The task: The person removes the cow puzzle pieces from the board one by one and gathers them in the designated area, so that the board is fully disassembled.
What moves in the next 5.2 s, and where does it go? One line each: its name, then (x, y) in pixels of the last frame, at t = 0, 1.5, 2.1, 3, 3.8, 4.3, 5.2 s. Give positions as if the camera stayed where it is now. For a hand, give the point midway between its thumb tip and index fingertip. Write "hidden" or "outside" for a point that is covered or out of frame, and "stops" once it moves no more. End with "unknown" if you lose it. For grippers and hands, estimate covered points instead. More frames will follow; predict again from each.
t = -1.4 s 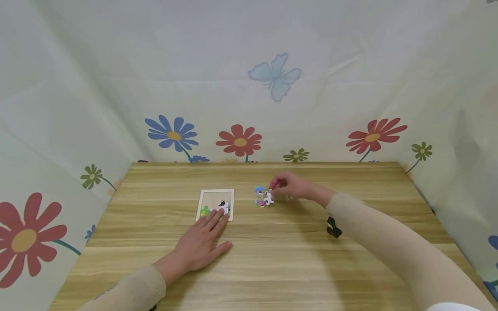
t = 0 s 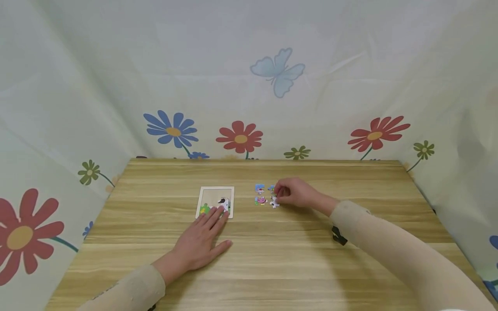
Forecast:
black-and-white cow body puzzle piece: (224, 201) (224, 201) (224, 201) (223, 202) (223, 202) (234, 194) (279, 194)
right hand: (271, 197) (269, 197) (235, 191) (221, 198) (221, 197) (232, 189) (276, 189)

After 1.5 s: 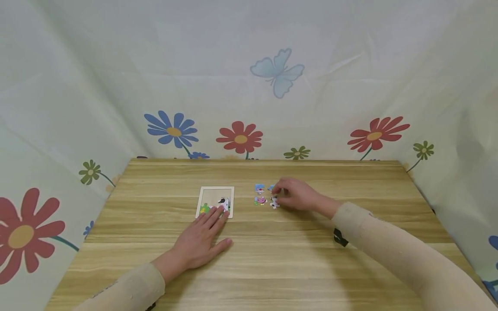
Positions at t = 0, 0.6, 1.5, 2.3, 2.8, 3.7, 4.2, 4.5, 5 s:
black-and-white cow body puzzle piece: (224, 201) (224, 201) (223, 202) (223, 202) (234, 194) (279, 194) (290, 200) stops
right hand: (269, 197) (235, 191) (221, 198) (221, 197) (231, 189) (276, 189) (286, 195) stops

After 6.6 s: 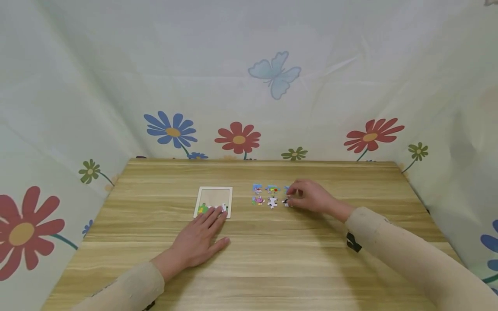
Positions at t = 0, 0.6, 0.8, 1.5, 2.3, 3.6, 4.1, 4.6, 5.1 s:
green and yellow corner puzzle piece: (203, 208) (203, 208) (203, 208) (203, 208) (202, 210) (219, 194) (245, 203) (256, 212) (257, 215)
right hand: (281, 198) (251, 190) (234, 191) (205, 195) (199, 202) (216, 186) (240, 195) (252, 204) (253, 207)

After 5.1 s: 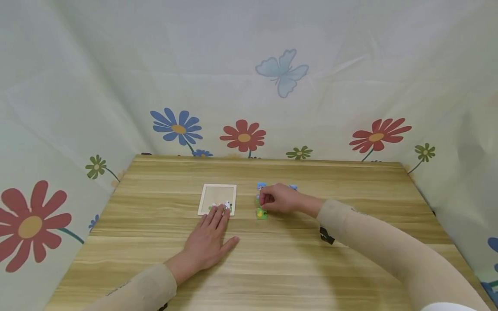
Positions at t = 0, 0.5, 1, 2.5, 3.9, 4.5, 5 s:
right hand: (257, 205) (258, 211) (258, 212) (258, 212) (227, 188) (213, 199) (212, 202)

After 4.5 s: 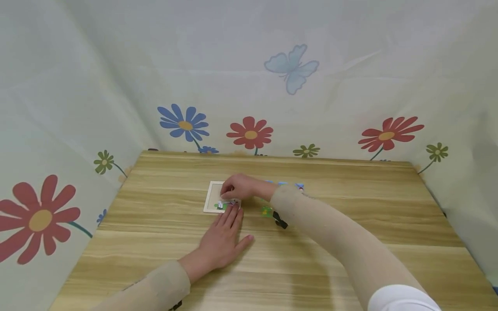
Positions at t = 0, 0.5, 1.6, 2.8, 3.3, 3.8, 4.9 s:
green edge puzzle piece with cow legs: (221, 206) (221, 206) (220, 206) (274, 203) (282, 209) stops
right hand: (219, 196) (218, 199) (216, 199) (267, 197) (276, 204) (276, 205) (277, 212)

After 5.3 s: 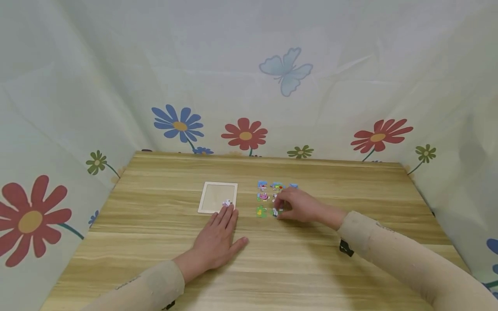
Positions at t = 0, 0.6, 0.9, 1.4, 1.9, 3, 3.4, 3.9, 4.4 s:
white and green corner puzzle piece with cow hind legs: (228, 204) (228, 204) (228, 204) (228, 204) (228, 206) (228, 206) (228, 206) (230, 204) (246, 198)
left hand: (237, 222) (232, 216) (215, 210) (210, 213) stops
right hand: (272, 211) (262, 202) (248, 198) (227, 200) (224, 205) (224, 203) (224, 203) (224, 198) (242, 192)

